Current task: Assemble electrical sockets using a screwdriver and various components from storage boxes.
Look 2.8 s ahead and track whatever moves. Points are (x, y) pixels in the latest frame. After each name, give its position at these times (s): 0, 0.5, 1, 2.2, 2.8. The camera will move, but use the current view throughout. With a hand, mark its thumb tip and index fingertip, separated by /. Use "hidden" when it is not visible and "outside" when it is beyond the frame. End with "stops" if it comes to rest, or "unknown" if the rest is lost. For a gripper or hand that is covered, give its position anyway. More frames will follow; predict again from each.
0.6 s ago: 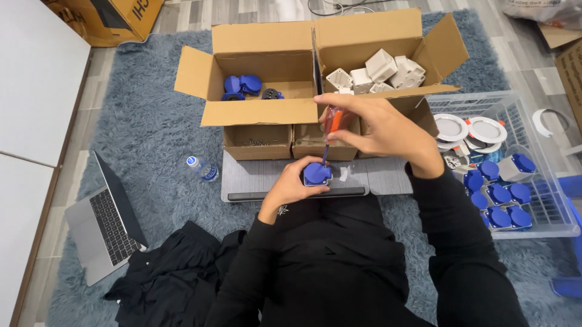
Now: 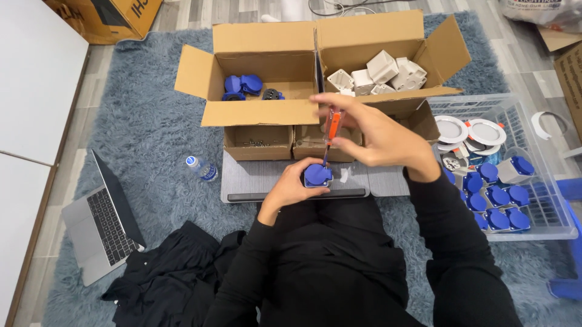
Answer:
orange-handled screwdriver: (332, 133) (326, 133) (329, 133) (296, 137) (302, 135)
right hand: (328, 142)/(313, 99) (315, 146)/(313, 104) (324, 142)/(312, 105) (293, 143)/(298, 127) (302, 140)/(310, 122)

